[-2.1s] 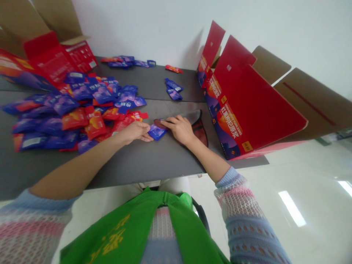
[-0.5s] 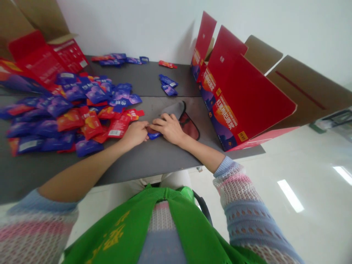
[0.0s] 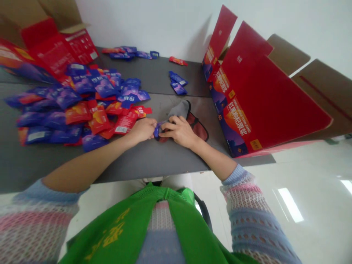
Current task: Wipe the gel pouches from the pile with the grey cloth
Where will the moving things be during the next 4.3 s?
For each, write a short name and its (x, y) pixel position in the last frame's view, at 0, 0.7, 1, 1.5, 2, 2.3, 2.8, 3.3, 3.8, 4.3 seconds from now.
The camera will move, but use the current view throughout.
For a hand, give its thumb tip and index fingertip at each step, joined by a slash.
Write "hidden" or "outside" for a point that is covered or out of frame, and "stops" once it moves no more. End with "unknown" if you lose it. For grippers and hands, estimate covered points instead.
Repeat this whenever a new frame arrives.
grey and reddish-brown cloth: (187, 120) (208, 116) (208, 115) (208, 114) (205, 116) (202, 119) (205, 123) (204, 122) (201, 125) (198, 125)
blue-purple gel pouch: (158, 131) (129, 115) (114, 107) (82, 90) (85, 93) stops
blue-purple gel pouch: (178, 88) (178, 88) (178, 88) (178, 88) (178, 88) (178, 88) (172, 90) (166, 99) (158, 122) (163, 124)
right hand: (165, 135)/(158, 136) (193, 117)/(182, 110) (192, 116)/(183, 111) (192, 117)/(184, 112) (187, 116)/(180, 108) (183, 120)/(176, 107) (182, 121)/(178, 116) (184, 119)/(180, 118) (172, 121)/(172, 110) (172, 121)/(167, 117)

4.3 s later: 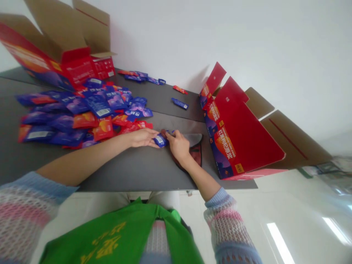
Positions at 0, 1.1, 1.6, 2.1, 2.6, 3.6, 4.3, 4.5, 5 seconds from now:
grey and reddish-brown cloth: (192, 144) (187, 143) (195, 146) (189, 145) (190, 143) (188, 142) (195, 142) (187, 141) (199, 142)
right hand: (170, 138)/(166, 134) (166, 145)/(161, 136) (174, 148)/(166, 146) (185, 133)/(182, 126) (165, 141)/(161, 137) (161, 146)/(158, 141) (176, 136)/(174, 131) (163, 144)/(158, 139) (181, 133)/(179, 129)

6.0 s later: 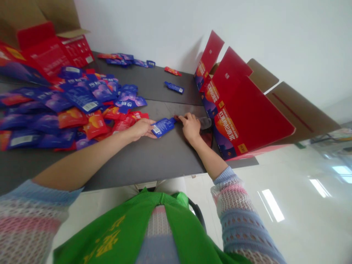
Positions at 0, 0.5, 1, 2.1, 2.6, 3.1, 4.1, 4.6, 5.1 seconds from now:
grey and reddish-brown cloth: (201, 128) (190, 128) (202, 130) (198, 130) (194, 132) (185, 131) (197, 136) (196, 131) (187, 132)
right hand: (185, 120)/(179, 118) (165, 130)/(161, 128) (186, 121)/(180, 116) (174, 125)/(170, 125) (172, 127)/(163, 123) (162, 138)/(153, 134) (182, 125)/(173, 123) (175, 123)/(170, 122) (176, 123)/(173, 115)

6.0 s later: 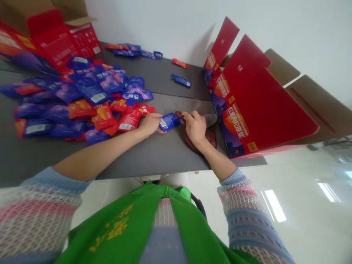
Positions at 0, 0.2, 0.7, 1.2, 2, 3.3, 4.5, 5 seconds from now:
grey and reddish-brown cloth: (203, 127) (192, 128) (202, 129) (205, 125) (197, 126) (193, 128) (197, 125) (189, 126)
blue-purple gel pouch: (169, 122) (169, 118) (169, 122) (166, 116) (174, 127) (165, 124) (162, 129) (163, 125)
left hand: (163, 121)/(167, 120) (163, 120)/(168, 120) (165, 120)/(167, 120) (168, 125)/(166, 118) (163, 129)/(165, 129) (160, 138)/(161, 139) (162, 146)/(163, 137) (164, 147)/(163, 138)
right hand: (185, 117)/(181, 114) (168, 129)/(165, 125) (183, 117)/(180, 113) (182, 116)/(181, 112) (190, 115)/(193, 103) (166, 137)/(160, 126) (173, 123)/(168, 119) (163, 136)/(158, 133)

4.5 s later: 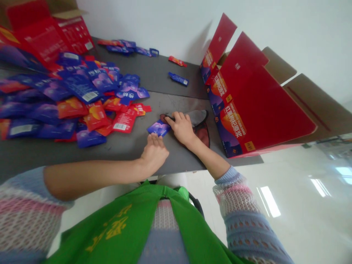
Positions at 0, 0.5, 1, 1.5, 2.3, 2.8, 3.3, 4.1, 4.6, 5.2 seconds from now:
grey and reddish-brown cloth: (195, 125) (187, 126) (198, 129) (198, 129) (202, 125) (194, 124) (202, 124) (206, 125) (200, 128) (198, 124)
right hand: (170, 123)/(165, 118) (160, 136)/(155, 133) (177, 132)/(168, 130) (177, 126)/(171, 119) (182, 122)/(176, 114) (167, 123)/(161, 120) (178, 122)/(172, 117) (187, 120)/(178, 117) (188, 118)/(177, 110) (174, 133)/(164, 133)

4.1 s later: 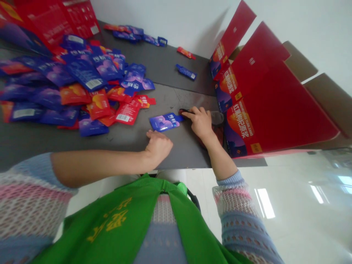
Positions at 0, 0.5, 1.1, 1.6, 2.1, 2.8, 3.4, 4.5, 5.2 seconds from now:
grey and reddish-brown cloth: (211, 123) (204, 125) (203, 121) (209, 125) (206, 120) (191, 116) (191, 118) (195, 121) (202, 119)
blue-purple gel pouch: (164, 122) (164, 122) (162, 122) (165, 122) (163, 123) (157, 124) (158, 121) (158, 121) (162, 122)
right hand: (192, 116)/(182, 113) (192, 114)/(182, 105) (177, 128)/(167, 128) (192, 117)/(185, 111) (184, 117)/(173, 113) (162, 122)/(155, 118) (160, 130)/(153, 129) (164, 129)/(154, 126) (176, 115)/(168, 112)

